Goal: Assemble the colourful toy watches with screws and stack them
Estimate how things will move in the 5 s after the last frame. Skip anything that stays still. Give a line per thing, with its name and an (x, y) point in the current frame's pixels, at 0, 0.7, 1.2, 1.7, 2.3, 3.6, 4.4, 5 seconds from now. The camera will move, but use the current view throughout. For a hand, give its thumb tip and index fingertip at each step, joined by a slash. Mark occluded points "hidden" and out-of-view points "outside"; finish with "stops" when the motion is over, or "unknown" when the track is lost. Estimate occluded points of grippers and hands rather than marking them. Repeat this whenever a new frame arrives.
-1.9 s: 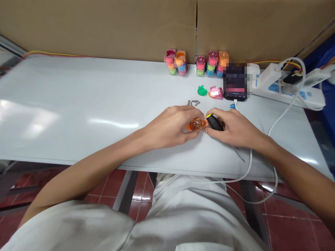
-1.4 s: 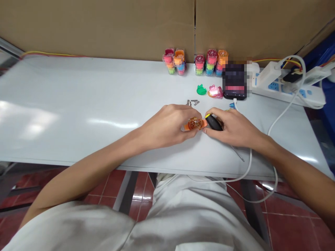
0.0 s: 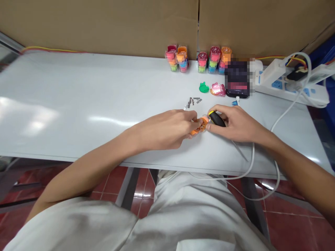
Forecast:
black and yellow screwdriver: (218, 120) (219, 117) (217, 120) (217, 120) (229, 107) (235, 92) (251, 86) (245, 90)
orange toy watch: (200, 125) (200, 86) (202, 51) stops
orange toy watch: (182, 52) (182, 52) (182, 51) (183, 50) (187, 64) (202, 124) stops
small metal strip: hidden hidden hidden hidden hidden (193, 101) (198, 111) (203, 121)
left hand: (189, 131)/(200, 129) (197, 99)/(202, 91) (199, 64)/(203, 54) (193, 64)/(195, 41) (189, 75)/(184, 69) (188, 106)/(195, 103) (195, 109)/(198, 112) (203, 121)/(204, 125)
right hand: (209, 126)/(212, 122) (212, 122)/(219, 121) (209, 125)/(212, 121) (209, 125)/(214, 122) (215, 106)/(217, 99) (226, 98)/(235, 84) (245, 83)/(256, 71) (237, 89)/(246, 75)

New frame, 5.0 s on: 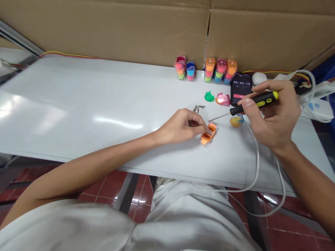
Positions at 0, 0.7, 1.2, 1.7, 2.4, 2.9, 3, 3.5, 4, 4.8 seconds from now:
black and yellow screwdriver: (252, 103) (251, 106) (252, 106) (245, 104) (243, 104) (249, 105) (249, 104) (251, 105) (252, 105) (249, 108)
orange toy watch: (209, 133) (210, 133) (212, 135) (217, 137) (215, 136) stops
small metal strip: (208, 130) (209, 131) hidden hidden hidden (215, 136) stops
left hand: (209, 129)/(209, 134) (210, 133)/(207, 133) (209, 140)/(213, 137) (212, 142)/(217, 138) (211, 139)/(214, 138) (199, 114)/(201, 112) (199, 113)/(201, 113) (197, 114)/(203, 112) (197, 113)/(204, 112) (198, 115)/(206, 114)
right hand: (244, 102)/(254, 90) (241, 105)/(249, 92) (242, 106)/(250, 93) (235, 108)/(244, 96) (233, 110)/(242, 96) (240, 107)/(250, 95) (241, 107)/(250, 95) (244, 106)/(253, 96) (243, 107)/(252, 95) (239, 112)/(250, 98)

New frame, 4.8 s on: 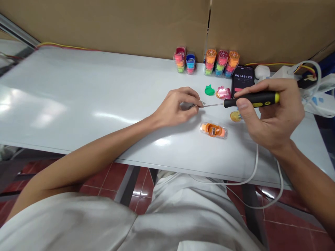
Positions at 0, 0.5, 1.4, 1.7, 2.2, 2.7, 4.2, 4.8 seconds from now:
black and yellow screwdriver: (249, 100) (249, 100) (255, 99) (254, 101) (257, 103) (258, 104) (281, 87) (264, 97)
left hand: (197, 109)/(205, 108) (198, 109)/(203, 107) (200, 107)/(204, 108) (199, 109)/(205, 110) (199, 110)/(205, 113) (200, 111)/(204, 113) (216, 142)/(216, 131) (213, 137)/(217, 135)
right hand: (238, 104)/(251, 89) (237, 105)/(249, 90) (239, 105)/(256, 88) (240, 105)/(256, 89) (240, 109)/(256, 86) (240, 113)/(259, 87) (260, 94)/(288, 56) (243, 109)/(267, 70)

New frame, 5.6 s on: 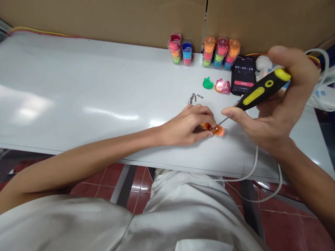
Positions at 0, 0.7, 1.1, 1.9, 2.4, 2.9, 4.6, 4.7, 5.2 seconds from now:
black and yellow screwdriver: (259, 92) (254, 93) (259, 92) (242, 105) (235, 103) (240, 103) hidden (236, 116) (233, 117)
orange toy watch: (214, 129) (215, 129) (216, 129) (214, 123) (211, 122) stops
translucent amber watch lid: hidden hidden hidden (235, 111) (214, 113) (208, 112) (211, 121) stops
left hand: (213, 133)/(216, 130) (215, 135)/(217, 130) (215, 135)/(216, 129) (209, 128)/(209, 124) (216, 125)/(212, 109) (212, 124)/(215, 109) (209, 131)/(219, 122) (207, 130)/(218, 123) (210, 130)/(215, 124)
right hand: (224, 118)/(273, 51) (224, 118)/(267, 52) (227, 113)/(269, 57) (237, 114)/(228, 99) (218, 114)/(221, 95) (222, 117)/(225, 105) unknown

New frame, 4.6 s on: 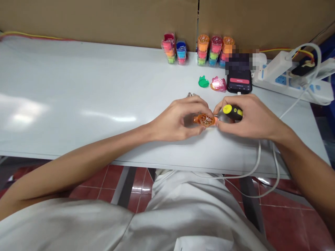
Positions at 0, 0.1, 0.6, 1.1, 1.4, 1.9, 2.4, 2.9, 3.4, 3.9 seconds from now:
black and yellow screwdriver: hidden (232, 114) (229, 115) (229, 115) (229, 115) (228, 116) (233, 115) (231, 120) (230, 122) (230, 123)
orange toy watch: (206, 120) (207, 120) (206, 120) (206, 120) (207, 121) (205, 126) (204, 125) (189, 62) (188, 62) (191, 56)
translucent amber watch lid: (207, 119) (208, 120) (208, 120) (208, 119) (208, 120) (207, 124) (205, 123) (189, 54) (188, 56) hidden
left hand: (205, 129)/(215, 120) (204, 129)/(214, 121) (207, 128)/(211, 122) (207, 128)/(210, 123) (202, 128)/(208, 124) (199, 142)/(203, 130) (201, 143)/(205, 128) (198, 92)/(191, 66) (193, 74)/(185, 63) (193, 67)/(190, 58)

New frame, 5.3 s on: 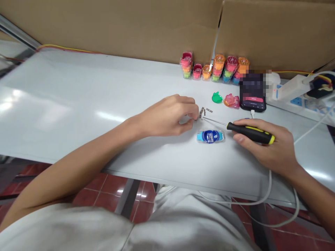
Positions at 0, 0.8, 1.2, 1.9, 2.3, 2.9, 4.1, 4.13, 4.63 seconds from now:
black and yellow screwdriver: (247, 132) (253, 128) (256, 135) (282, 135) (285, 133) (285, 133) (250, 133) (250, 133) (246, 136)
blue toy watch: (210, 137) (210, 137) (210, 137) (215, 136) (213, 139) (213, 139) (218, 144) (218, 145) (216, 147)
small metal strip: hidden hidden (209, 116) (212, 132) (213, 139) (213, 141) hidden hidden hidden
left hand: (190, 121)/(194, 123) (198, 117)/(205, 116) (206, 116)/(210, 118) (212, 136)/(214, 139) (212, 137)/(212, 138) (213, 146)/(212, 140) (211, 147)/(218, 147) (211, 147)/(217, 148) (206, 147)/(207, 149)
right hand: (236, 137)/(236, 125) (240, 130)/(243, 120) (242, 137)/(244, 126) (264, 129)/(262, 128) (267, 128)/(266, 127) (267, 126)/(266, 125) (238, 136)/(239, 126) (238, 136)/(239, 126) (235, 140)/(235, 129)

